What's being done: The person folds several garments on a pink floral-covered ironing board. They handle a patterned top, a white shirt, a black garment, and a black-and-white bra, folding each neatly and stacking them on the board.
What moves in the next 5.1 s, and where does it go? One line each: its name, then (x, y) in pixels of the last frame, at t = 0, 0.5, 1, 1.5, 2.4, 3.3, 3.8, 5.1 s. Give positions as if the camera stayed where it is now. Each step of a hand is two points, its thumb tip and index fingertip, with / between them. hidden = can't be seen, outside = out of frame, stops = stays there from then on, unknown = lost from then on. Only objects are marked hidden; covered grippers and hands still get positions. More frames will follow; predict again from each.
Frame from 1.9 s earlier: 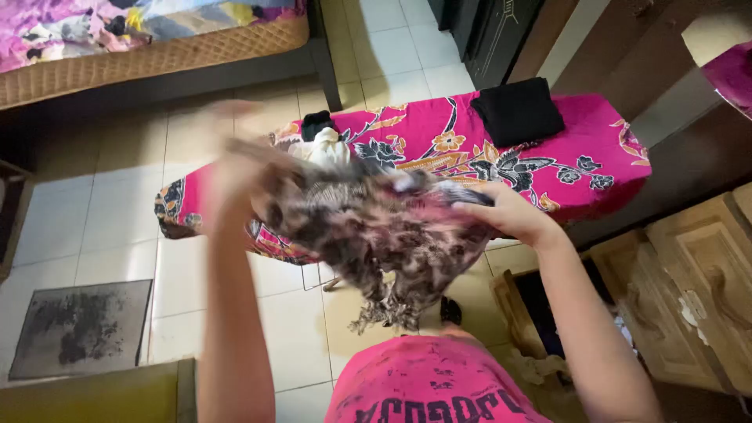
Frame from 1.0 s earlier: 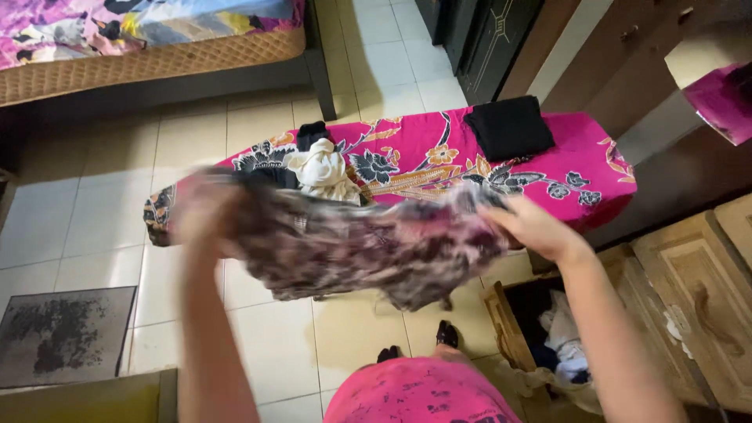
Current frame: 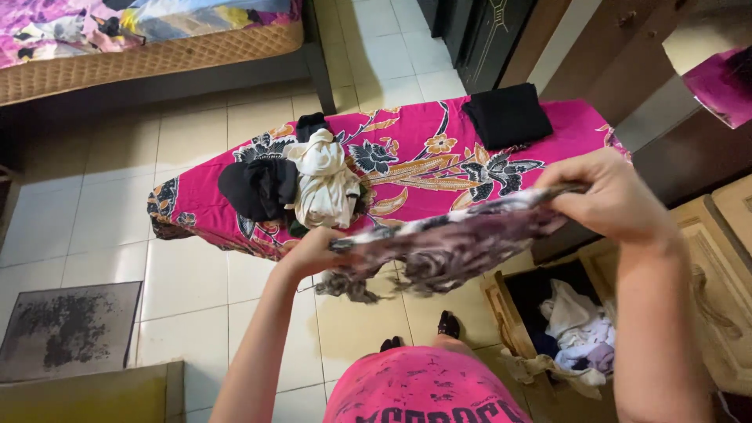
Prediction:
black, grey and white patterned scarf: (441, 244) (482, 283) (421, 283) (402, 203) (457, 169) (441, 146) (438, 142) (471, 148)
left hand: (355, 257)/(353, 235) (307, 232)/(315, 225) (428, 260)/(454, 225) (251, 108)/(242, 95) (345, 123)/(345, 130) (411, 61)/(401, 64) (295, 73)/(281, 64) (465, 78)/(464, 76)
right hand: (543, 209)/(532, 207) (579, 241)/(573, 244) (429, 251)/(416, 229) (535, 200)/(535, 190) (537, 102)/(543, 83) (450, 98)/(452, 94) (493, 71)/(492, 66) (478, 59)/(488, 48)

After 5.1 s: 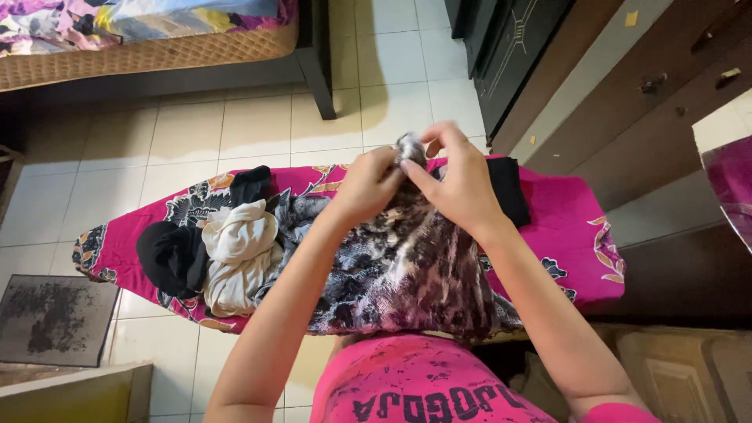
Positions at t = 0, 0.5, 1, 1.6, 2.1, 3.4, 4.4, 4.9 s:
black, grey and white patterned scarf: (394, 264) (391, 266) (373, 251) (389, 273) (375, 257) (371, 251) (372, 247) (377, 261)
left hand: (403, 168)/(406, 162) (421, 203)/(426, 183) (277, 86)/(287, 98) (402, 232)/(417, 204) (347, 181)/(344, 186) (354, 120)/(352, 119) (317, 217)/(315, 216) (384, 176)/(399, 154)
right hand: (407, 163)/(425, 147) (389, 172)/(406, 178) (418, 224)/(415, 228) (408, 234)/(404, 223) (444, 203)/(443, 205) (441, 203)/(432, 199) (468, 154)/(462, 153) (410, 202)/(399, 191)

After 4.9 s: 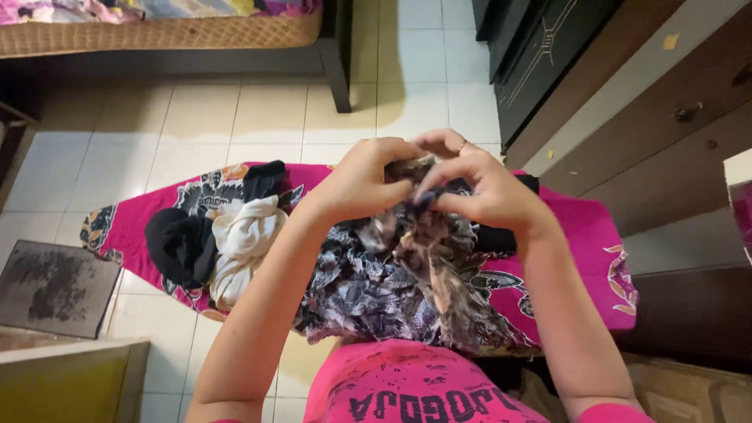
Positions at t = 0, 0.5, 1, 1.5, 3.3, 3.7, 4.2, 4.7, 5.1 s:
black, grey and white patterned scarf: (394, 270) (377, 257) (376, 261) (392, 290) (392, 362) (336, 380) (309, 386) outside outside
left hand: (407, 184)/(423, 163) (335, 109)/(338, 120) (333, 186)/(338, 187) (416, 208)/(417, 180) (170, 368)/(173, 362) (91, 372)/(90, 364) (125, 397)/(133, 388) outside/(207, 406) (348, 369)/(341, 346)
right hand: (432, 213)/(423, 202) (443, 204)/(429, 194) (463, 186)/(454, 177) (439, 225)/(425, 221) (718, 252)/(710, 236) (541, 284)/(545, 273) (367, 304)/(358, 292) (280, 375)/(264, 369) (354, 350)/(348, 337)

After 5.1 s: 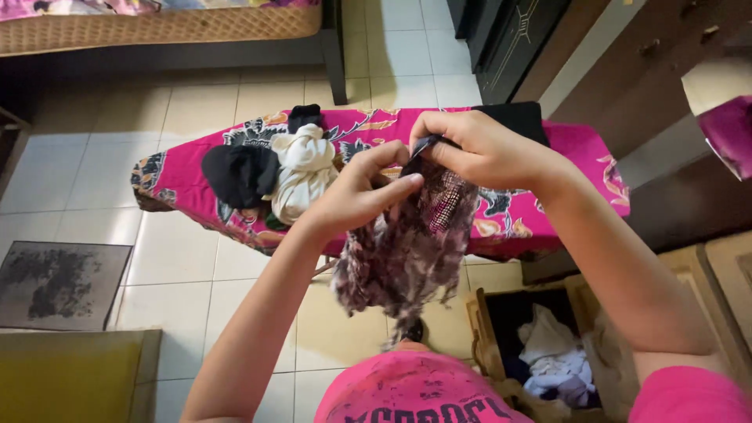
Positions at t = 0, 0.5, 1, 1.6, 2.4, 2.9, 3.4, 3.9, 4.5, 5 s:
black, grey and white patterned scarf: (411, 241) (409, 167) (405, 146) (416, 162) (429, 175) (448, 213) (438, 207) (459, 186) (430, 151) (430, 153)
left hand: (418, 182)/(408, 174) (391, 98)/(383, 102) (386, 60)/(381, 74) (440, 107)/(427, 93) (450, 124)/(429, 113) (286, 184)/(285, 179) (287, 164)/(274, 172) (439, 81)/(450, 54) (460, 65)/(467, 75) (463, 59)/(470, 72)
right hand: (427, 153)/(419, 150) (435, 128)/(441, 135) (476, 98)/(460, 108) (443, 130)/(445, 103) (471, 159)/(466, 158) (615, 106)/(612, 97) (540, 98)/(530, 81) (496, 70)/(486, 55) (483, 84)/(469, 79) (491, 106)/(481, 105)

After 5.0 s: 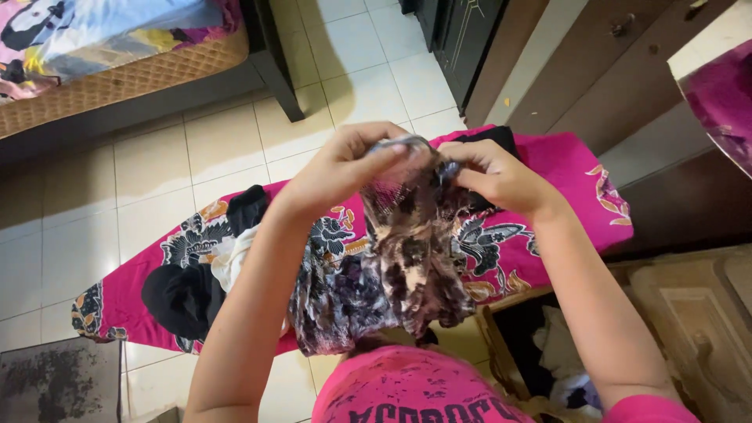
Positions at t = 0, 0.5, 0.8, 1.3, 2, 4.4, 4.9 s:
black, grey and white patterned scarf: (388, 264) (403, 282) (429, 287) (501, 322) outside (480, 254) (480, 263)
left hand: (399, 148)/(414, 155) (379, 172)/(393, 170) (411, 230)/(403, 221) (376, 287)/(367, 280) outside (304, 295)/(298, 281) (412, 268)/(431, 245)
right hand: (450, 180)/(437, 180) (478, 192)/(470, 194) (573, 152)/(559, 178) outside outside (549, 44)/(564, 56) (512, 168)/(509, 166)

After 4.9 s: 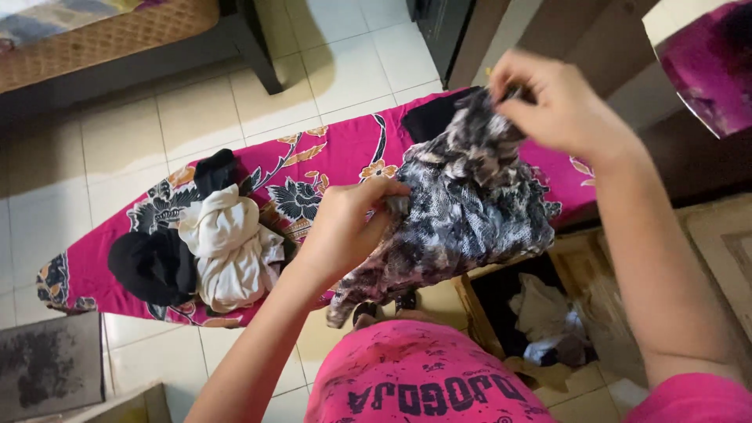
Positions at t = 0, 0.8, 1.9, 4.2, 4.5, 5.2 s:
black, grey and white patterned scarf: (458, 211) (355, 288) (431, 333) (360, 61) outside (418, 261)
left hand: (384, 215)/(406, 191) (340, 227)/(324, 225) outside/(360, 416) outside outside (356, 400)/(343, 396)
right hand: (499, 109)/(495, 106) (323, 239)/(333, 224) (630, 103)/(614, 106) unknown

